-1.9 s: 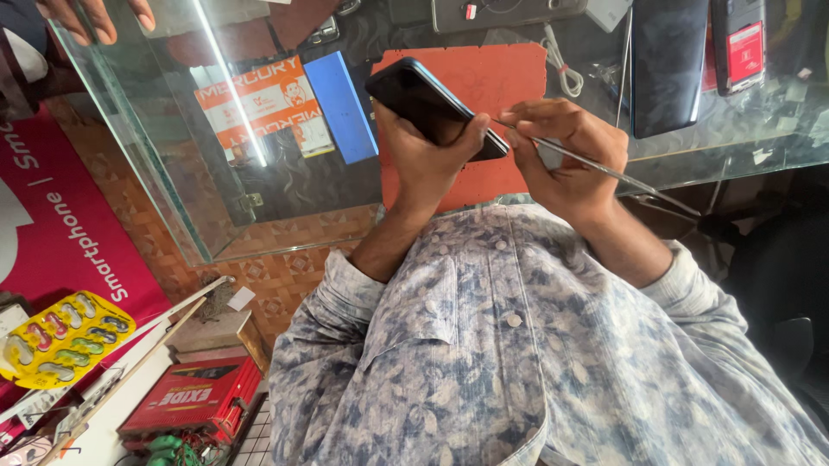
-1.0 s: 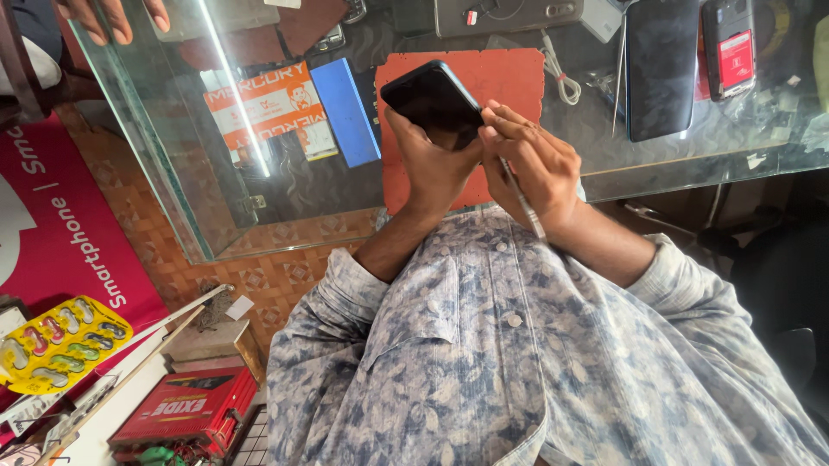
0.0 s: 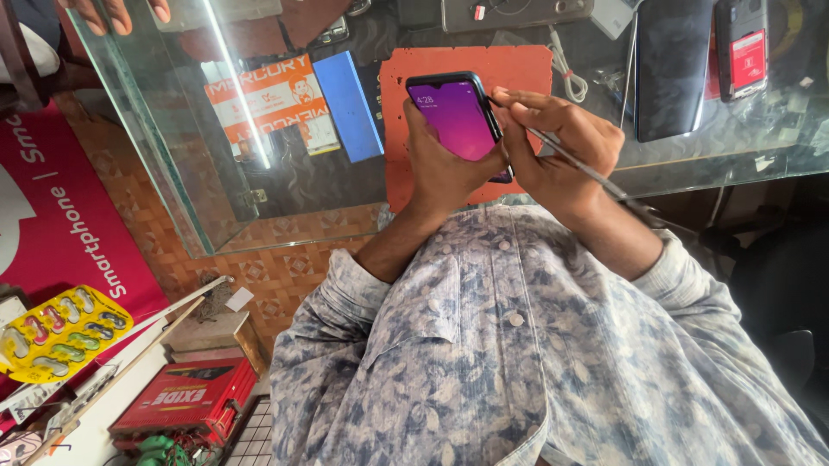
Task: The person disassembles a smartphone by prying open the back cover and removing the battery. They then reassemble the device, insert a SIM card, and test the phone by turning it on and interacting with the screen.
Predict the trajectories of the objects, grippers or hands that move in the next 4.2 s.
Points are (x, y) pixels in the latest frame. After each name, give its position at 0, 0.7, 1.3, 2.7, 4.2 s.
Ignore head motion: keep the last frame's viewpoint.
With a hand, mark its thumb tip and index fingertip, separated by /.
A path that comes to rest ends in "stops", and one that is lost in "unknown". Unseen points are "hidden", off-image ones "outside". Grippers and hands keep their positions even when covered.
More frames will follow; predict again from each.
smartphone: (457, 124) (455, 121) (463, 144) (484, 146) (484, 156)
thin metal pry tool: (589, 172) (518, 180) (625, 192) (646, 208) (621, 94)
left hand: (505, 139)/(451, 98) (505, 125)/(442, 104) (510, 146)/(443, 111) (522, 149)/(462, 126) (521, 162)/(470, 118)
right hand: (503, 106)/(522, 113) (492, 103)/(498, 127) (525, 159)/(541, 149) (548, 142)/(559, 154) (502, 137)/(515, 127)

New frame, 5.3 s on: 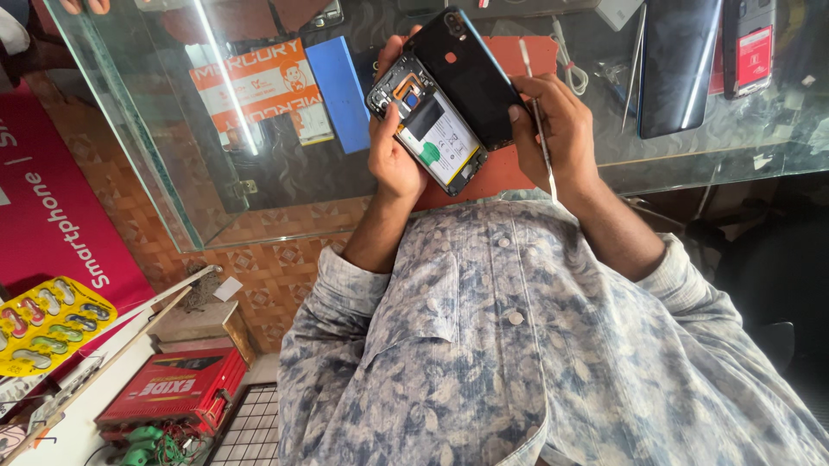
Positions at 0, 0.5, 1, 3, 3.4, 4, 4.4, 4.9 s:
smartphone: (426, 124) (435, 128) (456, 127) (475, 95) (456, 109) (450, 112) (442, 112) (439, 111)
black phone back cover: (469, 75) (480, 40) (342, 48) stops
thin metal pry tool: (539, 120) (559, 81) (400, 50) (593, 73) stops
orange precision screwdriver: hidden hidden hidden hidden (537, 154) (533, 128) (510, 134) (508, 130)
left hand: (394, 104)/(397, 44) (400, 135)/(387, 110) (454, 162)/(385, 98) (467, 139)/(440, 71) (455, 152)/(423, 90) (452, 150)/(403, 73) (384, 121)/(369, 76) (385, 109)/(355, 70)
right hand: (519, 108)/(515, 85) (543, 42)/(532, 10) (383, 17)/outside unknown

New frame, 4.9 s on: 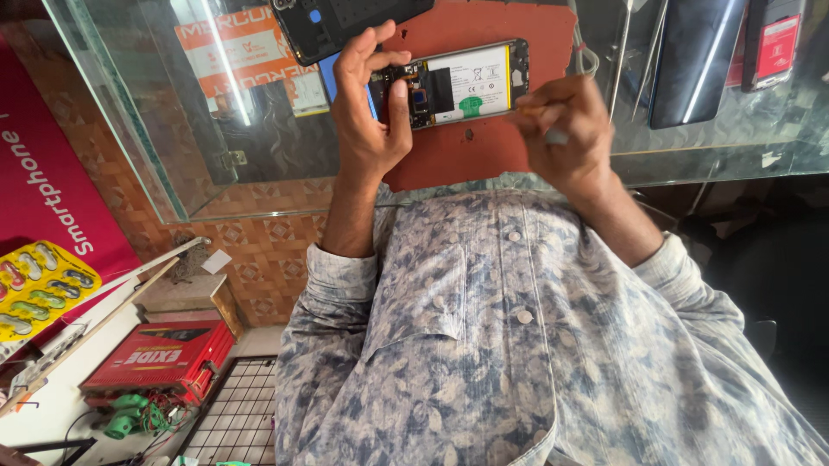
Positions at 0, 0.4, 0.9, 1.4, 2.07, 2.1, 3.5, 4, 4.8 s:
orange precision screwdriver: (531, 111) (534, 109) (537, 107) (533, 107) (580, 77) (581, 75) (537, 66) (535, 66) (541, 60)
left hand: (398, 80)/(371, 34) (413, 77)/(380, 32) (421, 78)/(384, 34) (419, 77)/(395, 39) (519, 116)/(515, 100) (515, 113)/(511, 99) (475, 97)/(458, 54) (510, 120)/(499, 68) (509, 122)/(498, 74)
right hand: (513, 111)/(534, 113) (518, 114)/(540, 107) (521, 116)/(558, 95) (528, 115)/(558, 95) (558, 89)/(642, 44) (558, 87)/(644, 42) (508, 71)/(531, 59) (518, 68)/(538, 61) (516, 73)/(555, 50)

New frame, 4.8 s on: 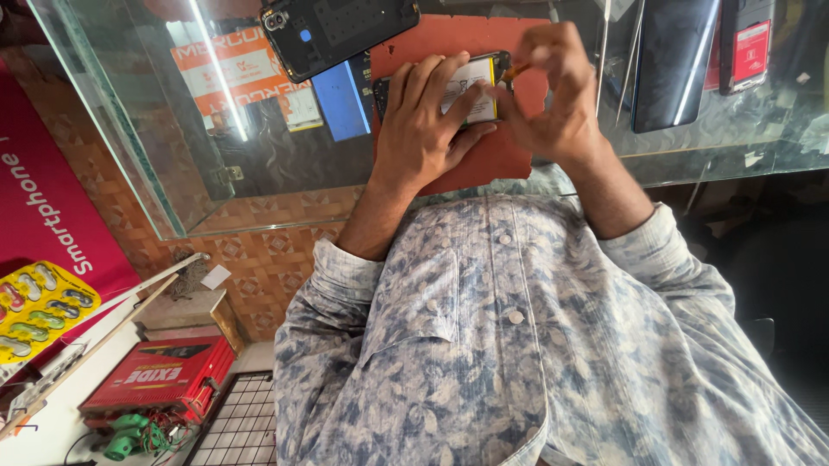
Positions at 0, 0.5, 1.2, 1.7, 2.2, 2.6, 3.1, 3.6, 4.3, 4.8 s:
orange precision screwdriver: (521, 67) (534, 65) (543, 53) (525, 64) (529, 61) (530, 64) (521, 75) (523, 63) (527, 62) (559, 47)
left hand: (495, 127)/(482, 82) (495, 129)/(480, 83) (400, 38)/(391, 25) (378, 29)/(368, 10) (413, 67)/(400, 42) (504, 128)/(484, 80) (502, 126)/(495, 80) (499, 129)/(505, 82) (497, 130)/(503, 83) (499, 84)/(487, 71)
right hand: (499, 81)/(532, 57) (520, 71)/(560, 39) (526, 68)/(576, 33) (507, 69)/(536, 48) (518, 67)/(539, 41) (513, 63)/(533, 49) (509, 78)/(523, 67) (510, 71)/(533, 52) (518, 73)/(545, 43) (543, 58)/(608, 12)

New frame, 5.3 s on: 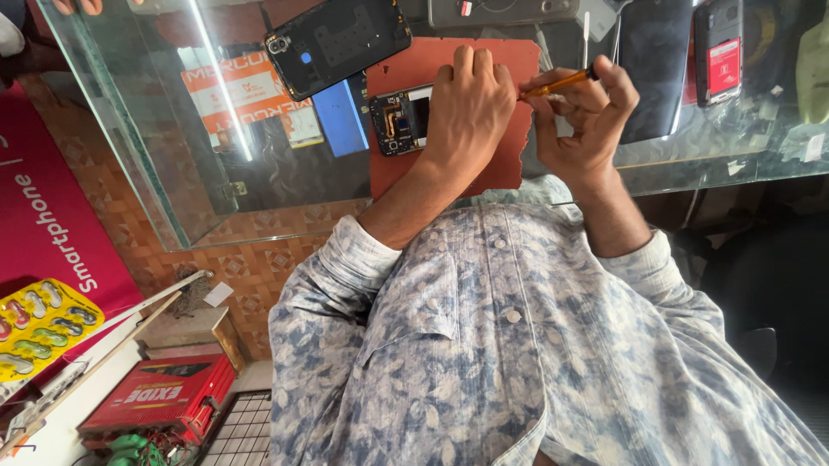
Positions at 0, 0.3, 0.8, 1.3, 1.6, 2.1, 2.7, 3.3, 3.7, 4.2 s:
orange precision screwdriver: (560, 84) (551, 85) (546, 86) (542, 93) (524, 106) (514, 108) (518, 98) (517, 98) (531, 88) (562, 81)
left hand: (485, 91)/(483, 90) (486, 76)/(478, 74) (475, 77)/(463, 78) (483, 85)/(481, 84) (481, 73)/(479, 78) (377, 25)/(372, 16) (498, 135)/(479, 94) (489, 120)/(481, 97) (489, 118)/(481, 99) (505, 115)/(493, 106)
right hand: (540, 96)/(599, 60) (532, 100)/(586, 67) (533, 98)/(584, 74) (529, 102)/(575, 82) (518, 109)/(541, 99) (509, 108)/(521, 104) (513, 108)/(542, 86) (511, 105)/(538, 80) (514, 97)/(555, 58) (542, 92)/(609, 51)

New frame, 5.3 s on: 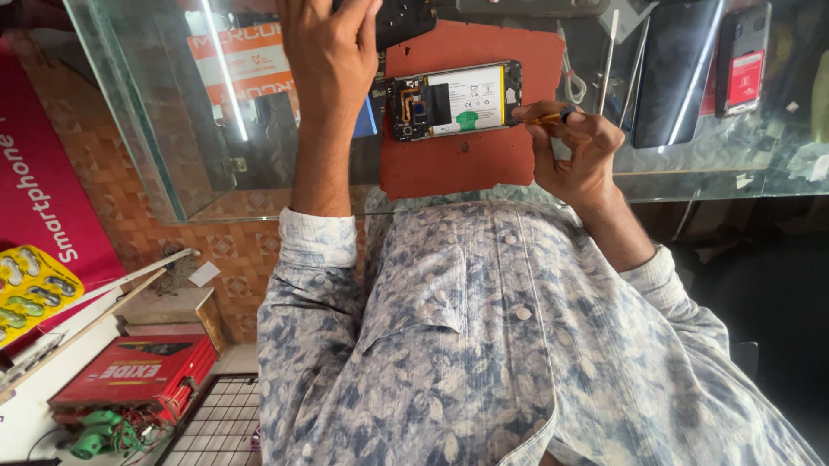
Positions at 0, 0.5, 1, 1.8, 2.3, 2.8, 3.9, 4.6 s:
orange precision screwdriver: (545, 119) (530, 131) (527, 124) (529, 122) (546, 113) (605, 87) (558, 58) (513, 80)
left hand: (371, 1)/outside (354, 20)/outside (505, 136)/(492, 83) (509, 134)/(499, 85) (510, 131)/(499, 81) (505, 131)/(501, 121) (391, 55)/(378, 31) (371, 17)/(358, 6)
right hand: (538, 122)/(570, 115) (521, 125)/(547, 119) (515, 128)/(552, 118) (527, 125)/(558, 110) (535, 116)/(573, 93) (582, 91)/(652, 63) (535, 74)/(593, 40) (507, 72)/(523, 65)

